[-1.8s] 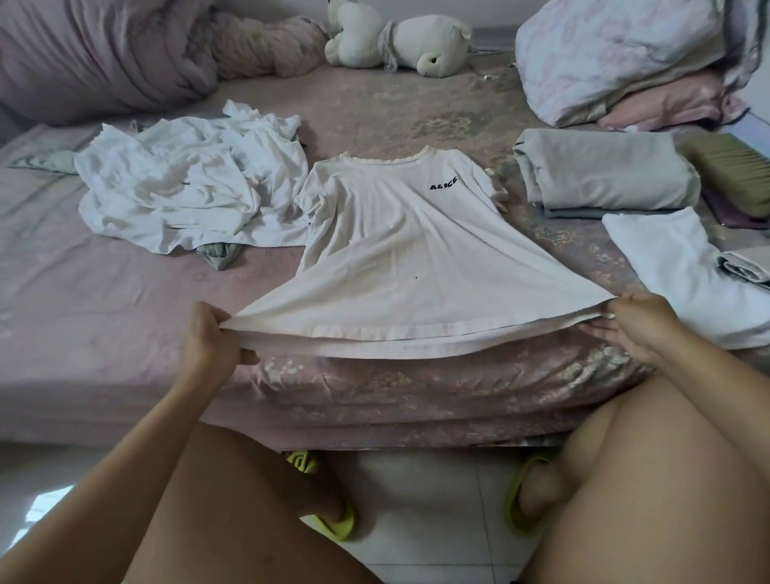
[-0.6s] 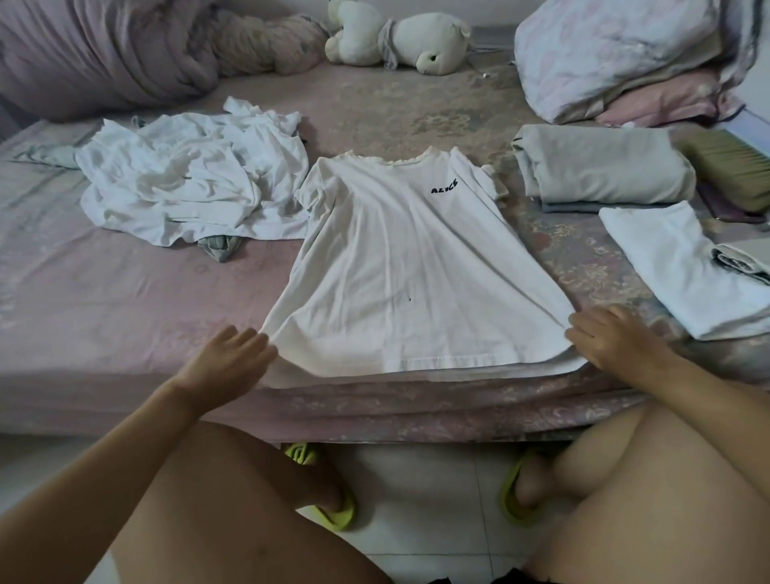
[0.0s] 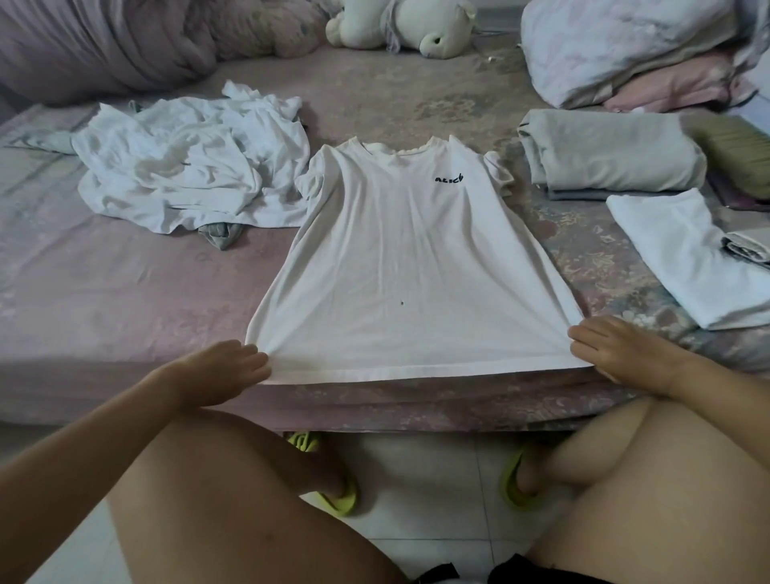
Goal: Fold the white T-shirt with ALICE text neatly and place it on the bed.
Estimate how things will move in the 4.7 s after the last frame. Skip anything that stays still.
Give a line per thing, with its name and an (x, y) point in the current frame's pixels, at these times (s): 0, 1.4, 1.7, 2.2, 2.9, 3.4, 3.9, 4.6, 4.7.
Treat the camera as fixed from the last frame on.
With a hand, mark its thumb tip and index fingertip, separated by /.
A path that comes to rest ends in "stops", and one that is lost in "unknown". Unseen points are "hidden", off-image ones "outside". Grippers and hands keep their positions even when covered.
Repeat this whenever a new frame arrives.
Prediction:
white T-shirt with ALICE text: (407, 255) (402, 258) (402, 258) (402, 254) (403, 247) (404, 246) (409, 231) stops
left hand: (221, 377)/(241, 380) (431, 263)/(421, 245) (467, 230)/(458, 211) (464, 234)/(454, 217) stops
right hand: (589, 338)/(578, 348) (471, 262)/(471, 250) (508, 185)/(506, 182) (482, 170)/(486, 174) (516, 149)/(516, 143) (495, 159)/(493, 148) (531, 115)/(539, 94) (552, 130)/(556, 125) (560, 112)/(565, 122)

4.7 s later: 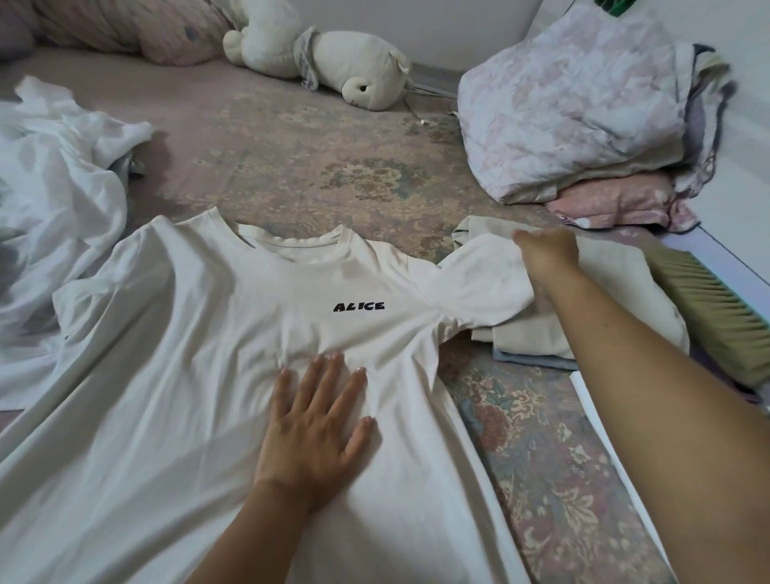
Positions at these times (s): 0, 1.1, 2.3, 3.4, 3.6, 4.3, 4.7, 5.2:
white T-shirt with ALICE text: (259, 421) (261, 416) (267, 421) (271, 442) (267, 440) (286, 438) stops
left hand: (364, 424)/(353, 381) (363, 422)/(353, 380) (364, 415)/(360, 375) (215, 387)/(225, 385) (194, 347)/(184, 340) (195, 318)/(188, 322) (211, 314)/(195, 314) (217, 351)/(224, 360)
right hand: (513, 231)/(517, 243) (491, 240)/(513, 204) (312, 318)/(315, 290) (240, 310)/(245, 302) (242, 313)/(252, 322) (266, 311)/(282, 295) (291, 305)/(288, 304) (288, 319)/(288, 307)

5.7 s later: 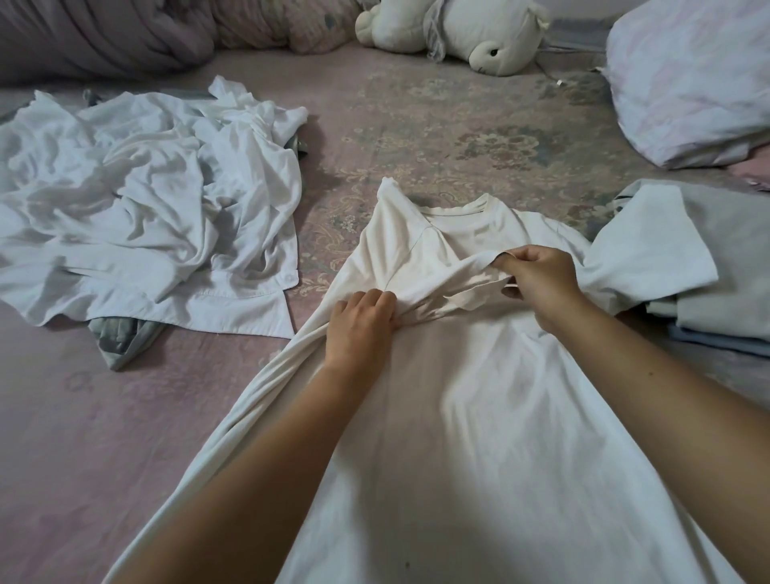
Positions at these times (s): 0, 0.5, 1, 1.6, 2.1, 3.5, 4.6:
white T-shirt with ALICE text: (448, 391) (452, 392) (453, 394) (451, 397) (446, 400) (449, 398) (466, 356)
left hand: (393, 331)/(382, 323) (482, 280)/(461, 259) (464, 266)/(456, 265) (406, 293)/(415, 282) (396, 350)/(400, 338) (438, 340)/(430, 339) (473, 244)/(441, 270)
right hand: (492, 258)/(495, 263) (480, 252)/(476, 271) (479, 269)/(473, 281) (493, 275)/(481, 270) (518, 284)/(508, 276) (482, 284)/(503, 288) (440, 254)/(442, 249)

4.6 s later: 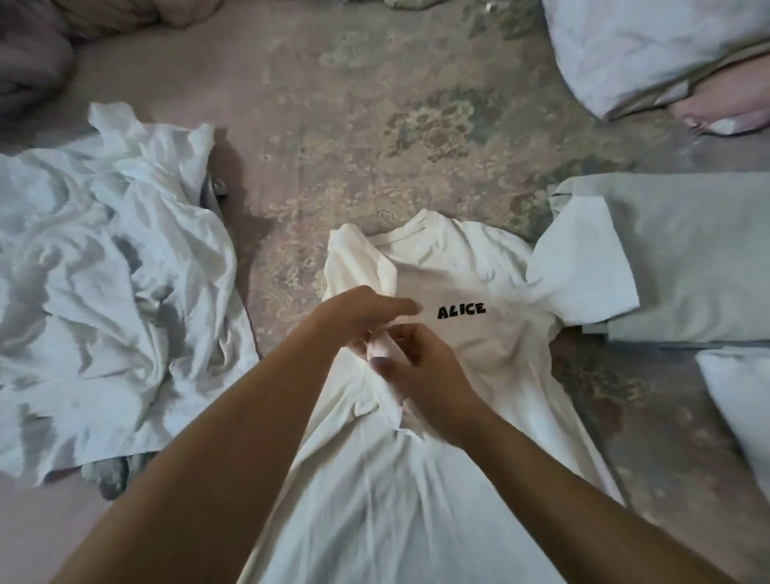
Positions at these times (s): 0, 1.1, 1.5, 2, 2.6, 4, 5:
white T-shirt with ALICE text: (427, 421) (361, 434) (291, 436) (288, 433) (387, 429) (291, 423) (381, 417)
left hand: (415, 305)/(391, 331) (197, 381)/(231, 337) (128, 334)/(150, 323) (119, 345)/(107, 339) (298, 249)/(293, 242) (146, 315)/(150, 299) (314, 231)/(301, 250)
right hand: (381, 354)/(383, 340) (228, 409)/(246, 373) (135, 404)/(151, 402) (114, 408)/(128, 408) (250, 430)/(277, 407) (157, 403)/(176, 373) (397, 325)/(380, 346)

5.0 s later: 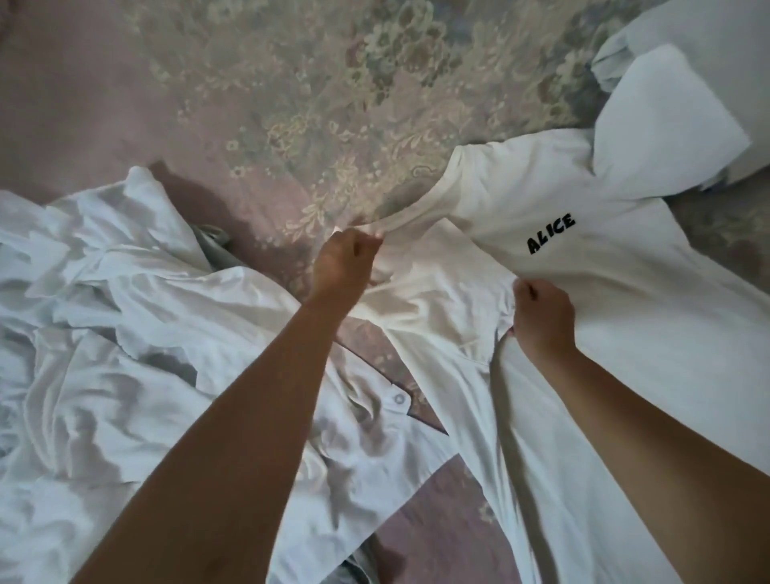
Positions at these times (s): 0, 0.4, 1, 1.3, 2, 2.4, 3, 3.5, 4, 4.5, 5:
white T-shirt with ALICE text: (571, 373) (566, 371) (572, 355) (575, 354) (606, 363) (637, 396) (665, 406) (670, 411) (621, 366) (622, 371) (604, 364)
left hand: (381, 229)/(377, 257) (354, 325)/(361, 282) (338, 248)/(328, 244) (427, 295)/(421, 262) (513, 471)/(485, 435) outside outside outside outside (640, 577)/(626, 577) (649, 527)/(609, 472)
right hand: (521, 280)/(519, 309) (451, 251)/(472, 240) (483, 197)/(498, 192) (457, 269)/(460, 235) (550, 449)/(547, 401) (636, 581)/(624, 524) outside outside (718, 574)/(726, 578) (701, 567)/(700, 558) (667, 536)/(661, 487)

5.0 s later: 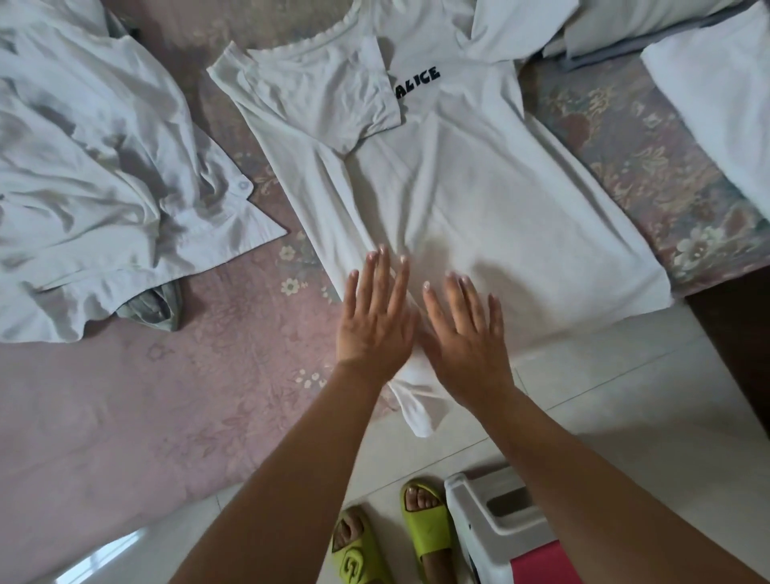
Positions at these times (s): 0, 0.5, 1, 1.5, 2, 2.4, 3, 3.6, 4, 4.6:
white T-shirt with ALICE text: (439, 207) (439, 207) (439, 207) (442, 164) (411, 182) (405, 190) (402, 175) (403, 180) (407, 191) (411, 186)
left hand: (411, 314)/(395, 269) (407, 279)/(392, 245) (451, 200)/(430, 173) outside (337, 54)/(339, 77) (294, 69)/(297, 82) (272, 81)/(279, 97) (426, 164)/(422, 135) (437, 203)/(471, 168) (499, 238)/(526, 230)
right hand: (427, 329)/(437, 293) (441, 307)/(445, 266) (499, 155)/(491, 114) (514, 1)/(518, 15) (416, 71)/(398, 65) (429, 15)/outside (383, 9)/(402, 6) (469, 140)/(471, 120) (610, 257)/(620, 261) (563, 311)/(571, 297)

